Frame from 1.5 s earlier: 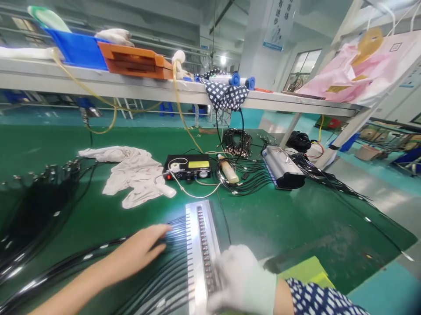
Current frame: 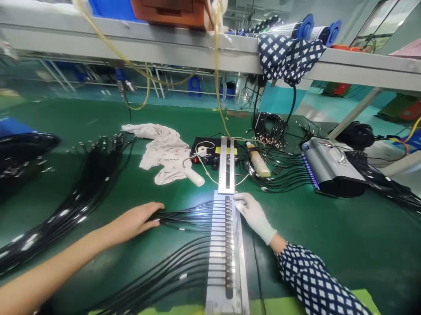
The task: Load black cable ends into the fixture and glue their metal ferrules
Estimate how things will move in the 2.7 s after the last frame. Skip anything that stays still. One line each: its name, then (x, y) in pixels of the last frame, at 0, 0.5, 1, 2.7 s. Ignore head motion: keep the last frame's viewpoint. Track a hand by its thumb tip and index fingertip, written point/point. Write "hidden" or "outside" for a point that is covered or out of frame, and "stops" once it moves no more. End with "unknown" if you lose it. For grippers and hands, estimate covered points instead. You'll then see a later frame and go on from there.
bundle of black cables with ferrules: (148, 262) (132, 260) hidden (93, 235)
left hand: (158, 224)/(162, 213) (164, 217)/(150, 224) unknown

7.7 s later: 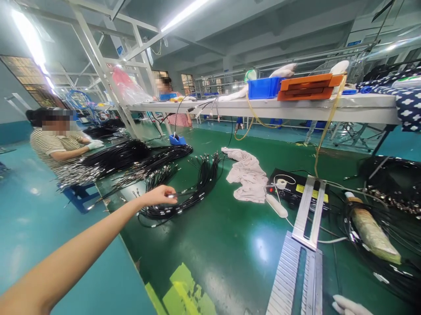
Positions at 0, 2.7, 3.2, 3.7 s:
bundle of black cables with ferrules: (155, 188) (160, 174) (160, 198) (144, 192)
left hand: (177, 200)/(175, 200) (175, 142)/(170, 139) (190, 228)/(181, 221) (186, 178)/(175, 174)

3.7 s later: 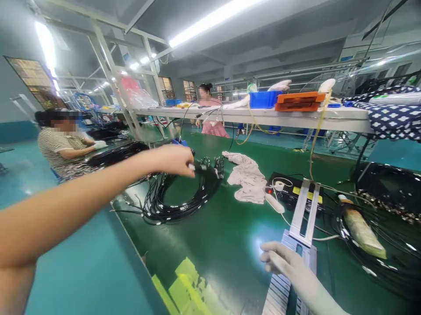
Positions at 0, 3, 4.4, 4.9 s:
bundle of black cables with ferrules: (158, 188) (173, 238) (204, 226) (195, 214)
left hand: (194, 177)/(184, 173) (170, 192)/(156, 212) (256, 232)/(258, 222) (167, 215)/(168, 207)

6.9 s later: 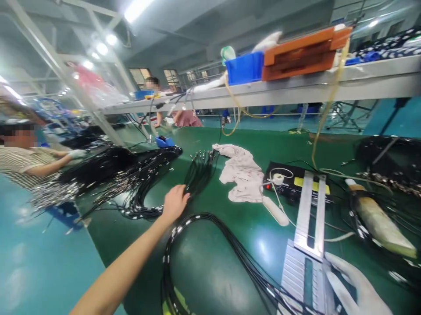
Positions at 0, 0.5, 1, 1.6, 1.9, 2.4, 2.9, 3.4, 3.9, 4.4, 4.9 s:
bundle of black cables with ferrules: (174, 234) (174, 234) (174, 234) (206, 226) (213, 223) (198, 222) stops
single black cable with ferrule: hidden hidden hidden hidden hidden (280, 266) (289, 260) (292, 256) (291, 256) (285, 253) (280, 256)

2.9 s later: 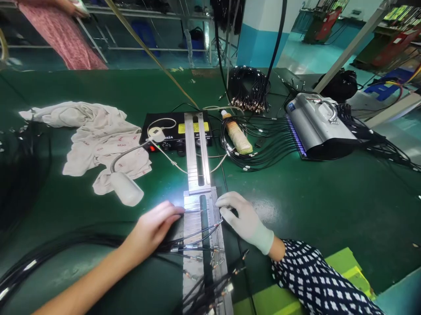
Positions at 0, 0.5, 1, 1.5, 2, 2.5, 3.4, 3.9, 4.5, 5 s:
slotted metal fixture with hinged lid: (205, 249) (205, 249) (205, 249) (205, 249) (205, 249) (207, 253) (208, 259) (208, 257) (208, 262) (208, 262)
bundle of black cables with ferrules: (49, 254) (49, 254) (49, 254) (49, 254) (49, 254) (49, 254) (49, 254) (49, 254) (9, 284) (26, 266)
single black cable with ferrule: (181, 212) (186, 203) (185, 205) (175, 209) (166, 219) (141, 230) stops
left hand: (176, 217)/(186, 214) (174, 213)/(189, 203) (176, 209)/(190, 206) (192, 208)/(206, 202) (190, 210)/(204, 202) (194, 190)/(189, 189) (191, 199)/(186, 201) (190, 199)/(185, 201) (172, 249)/(177, 247) (171, 231)/(174, 226)
right hand: (222, 209)/(216, 209) (222, 209)/(216, 208) (222, 209)/(216, 210) (223, 207)/(216, 210) (225, 211)/(218, 211) outside outside unknown

